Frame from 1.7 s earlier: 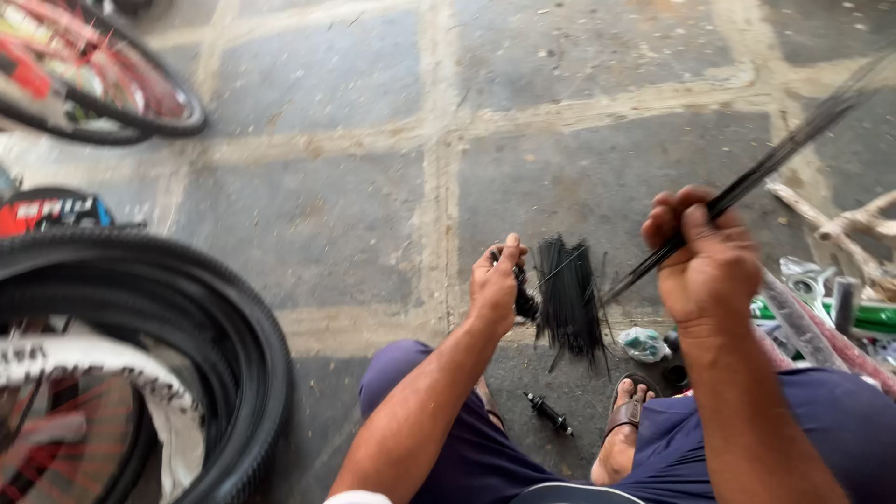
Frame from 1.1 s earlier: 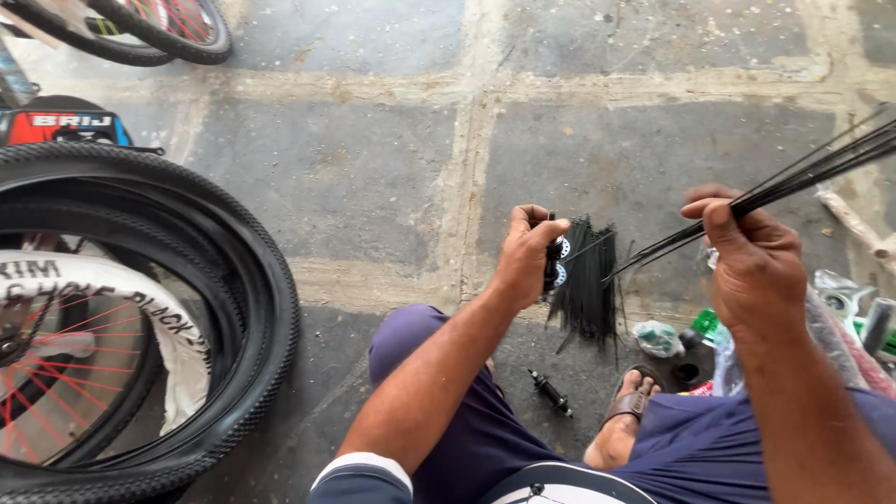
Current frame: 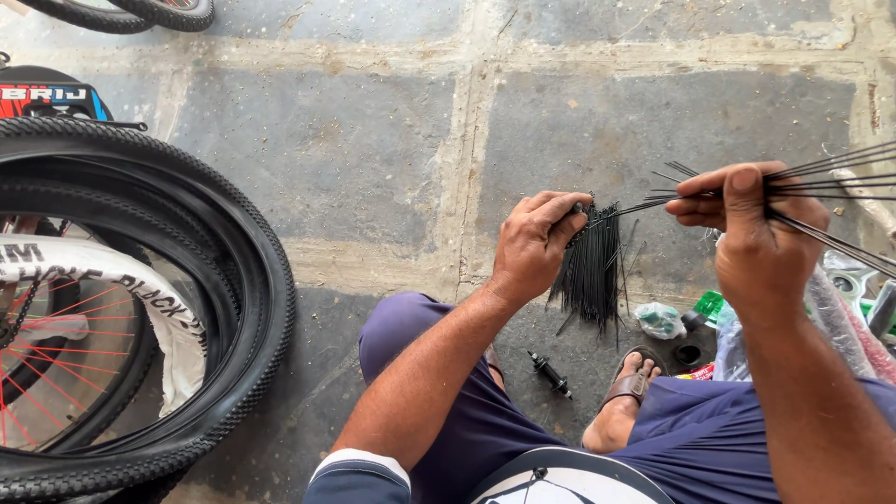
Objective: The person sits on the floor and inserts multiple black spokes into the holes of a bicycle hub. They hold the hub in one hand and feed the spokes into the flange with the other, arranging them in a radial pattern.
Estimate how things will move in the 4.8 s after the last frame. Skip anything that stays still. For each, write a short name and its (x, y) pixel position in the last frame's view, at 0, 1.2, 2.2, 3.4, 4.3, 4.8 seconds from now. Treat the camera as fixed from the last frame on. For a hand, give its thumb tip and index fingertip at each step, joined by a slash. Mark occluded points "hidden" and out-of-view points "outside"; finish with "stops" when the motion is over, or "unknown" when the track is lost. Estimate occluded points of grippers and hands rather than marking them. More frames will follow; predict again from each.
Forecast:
black bicycle hub: (574, 224) (537, 215) (531, 213) (542, 219) stops
bunch of black spokes: (770, 193) (627, 261) (649, 265) (620, 230) (621, 220) (642, 218)
left hand: (584, 217)/(588, 200) (538, 202)/(544, 180) (530, 200)/(541, 180) (543, 206)/(553, 186) (549, 207)/(558, 188) (539, 202)/(552, 186)
right hand: (744, 171)/(713, 191) (591, 265)/(584, 261) (621, 257)/(613, 260) (579, 213)/(573, 212) (580, 199)/(577, 201) (605, 223)/(601, 217)

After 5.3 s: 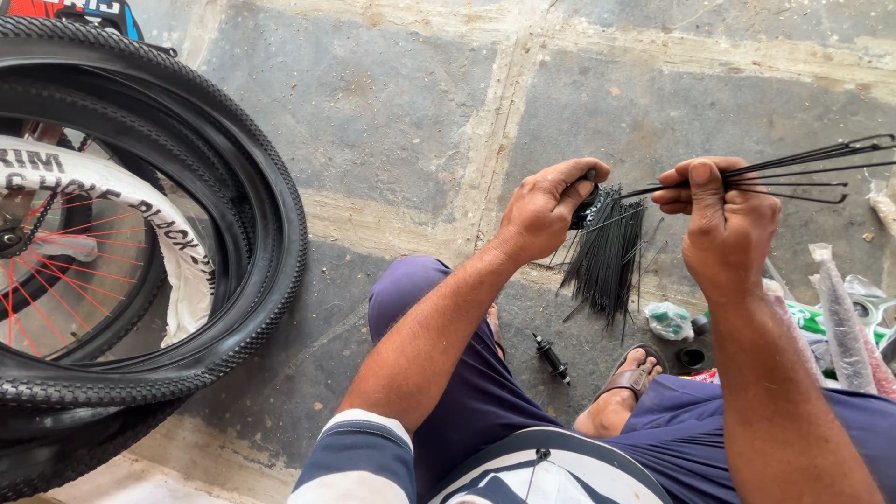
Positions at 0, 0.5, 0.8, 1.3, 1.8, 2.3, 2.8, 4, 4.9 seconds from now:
black bicycle hub: (585, 203) (586, 203) (590, 206) (586, 202) (588, 204) (586, 202) (591, 210) (598, 221) (599, 226)
bunch of black spokes: (749, 174) (740, 173) (687, 172) (649, 200) (702, 175) (653, 191) (690, 178) (723, 205) (751, 193)
left hand: (590, 180)/(602, 170) (592, 181)/(604, 170) (598, 187)/(609, 175) (594, 182)/(607, 172) (595, 185)/(608, 175) (592, 180)/(605, 171) (593, 188)/(611, 179) (593, 200)/(616, 195) (588, 203)/(612, 201)
right hand: (698, 162)/(683, 171) (686, 164)/(672, 175) (640, 172)/(639, 178) (636, 198)/(632, 194) (666, 161)/(660, 161) (640, 194)/(635, 180) (667, 172)/(658, 159) (681, 184)/(664, 186) (713, 177)/(693, 178)

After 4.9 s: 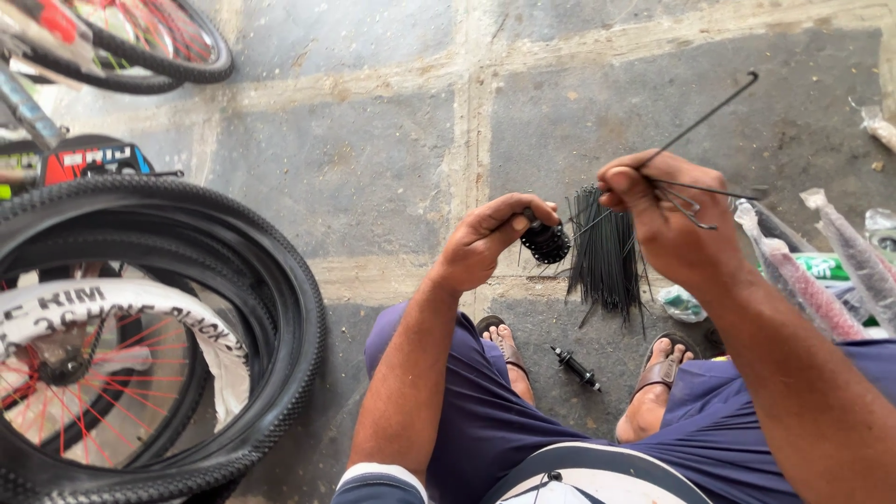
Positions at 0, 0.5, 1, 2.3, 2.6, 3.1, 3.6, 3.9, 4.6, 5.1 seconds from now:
black bicycle hub: (543, 239) (547, 241) (542, 233) (527, 223) (528, 223) (530, 224) (529, 224) (528, 225) (530, 217) (523, 217)
bunch of black spokes: (658, 179) (599, 173) (699, 162) (613, 198) (622, 183) (658, 166) (630, 163) (624, 167) (635, 131) (616, 133)
left hand: (528, 221)/(548, 214) (531, 224)/(550, 218) (539, 223)/(553, 211) (543, 207)/(538, 195) (542, 206)/(536, 192) (543, 207)/(538, 192) (543, 208)/(538, 194) (543, 208)/(538, 194) (535, 201)/(539, 184) (531, 198)/(535, 180)
right hand: (618, 173)/(606, 177) (572, 195)/(573, 191) (666, 177)/(648, 181) (563, 210)/(562, 215) (571, 200)/(574, 208) (633, 162)/(623, 173) (592, 168)/(585, 175) (585, 170)/(580, 176) (607, 133)/(601, 138) (587, 139)/(583, 144)

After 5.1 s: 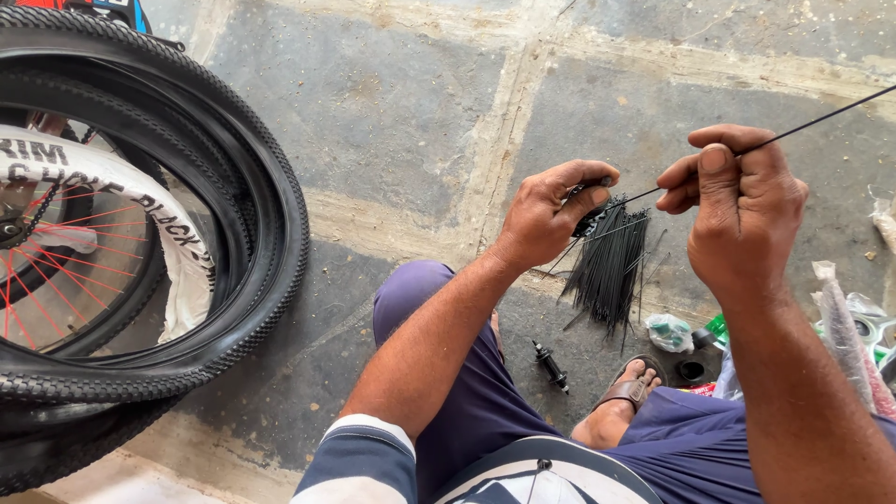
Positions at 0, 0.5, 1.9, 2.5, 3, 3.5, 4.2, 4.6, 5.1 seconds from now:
black bicycle hub: (588, 210) (594, 215) (632, 181) (638, 183) (608, 185) (608, 202) (605, 215) stops
bunch of black spokes: hidden hidden (669, 271) (734, 258) (785, 190) (790, 178) (642, 196) (763, 165) (684, 215)
left hand: (606, 193)/(614, 175) (605, 189)/(615, 171) (637, 175)/(644, 159) (641, 181)/(648, 165) (619, 171)/(628, 157) (622, 189)/(632, 173) (624, 197)/(636, 181) stops
right hand: (709, 150)/(696, 153) (618, 200)/(636, 168) (662, 272)/(665, 278) (714, 247)/(713, 238) (754, 185)/(750, 187) (747, 162)/(714, 174) (639, 190)/(648, 194) (712, 153)/(689, 173) (659, 180)/(654, 185)

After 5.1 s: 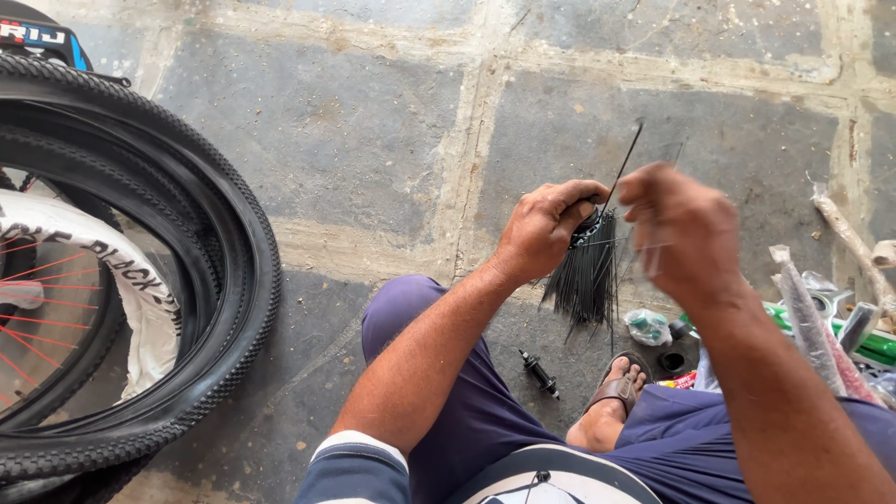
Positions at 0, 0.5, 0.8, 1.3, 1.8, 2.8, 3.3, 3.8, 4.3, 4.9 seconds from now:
bunch of black spokes: (655, 217) (714, 177) (634, 221) (710, 187) (677, 205) (777, 238) (754, 232) (701, 237) (756, 208) (737, 156)
left hand: (592, 203)/(601, 187) (587, 201)/(601, 190) (589, 202)/(599, 189) (589, 204)/(605, 194) (590, 206)/(603, 196) (601, 222)/(597, 207) (605, 223)/(596, 209) (609, 225)/(599, 211) (611, 226)/(600, 212) (604, 223)/(595, 209)
right hand: (628, 185)/(624, 190) (664, 166)/(649, 180) (613, 202)/(617, 197) (668, 166)/(650, 182) (640, 184)/(634, 195) (738, 208)/(722, 202) (710, 204)/(695, 199) (661, 189)/(653, 193) (711, 166)/(696, 166) (693, 174)/(668, 178)

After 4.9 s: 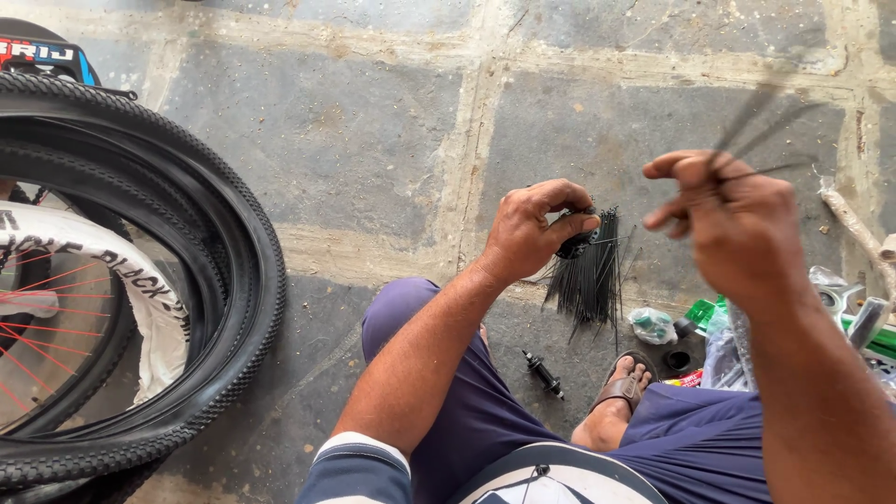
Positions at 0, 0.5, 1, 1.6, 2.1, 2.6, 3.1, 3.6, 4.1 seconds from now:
black bicycle hub: (574, 234) (577, 234) (574, 229) (680, 251) (755, 260) (717, 242) (737, 177) (565, 230) (560, 263)
bunch of black spokes: (728, 154) (725, 170) (729, 188) (666, 232) (790, 162) (853, 169) (803, 176) (807, 215) (778, 273)
left hand: (598, 223)/(589, 209) (598, 223)/(591, 207) (589, 217)/(588, 203) (710, 239)/(702, 220) (716, 311)/(705, 289) (710, 187)/(736, 221) (693, 251)/(662, 258) (542, 200)/(531, 203) (523, 250)/(480, 248)
right hand: (683, 172)/(660, 177) (663, 175)/(645, 185) (685, 196)/(665, 204) (621, 267)/(624, 260) (727, 193)/(735, 179) (786, 194)/(790, 184) (787, 180)/(781, 176) (760, 216)/(747, 213) (733, 257)/(722, 243)

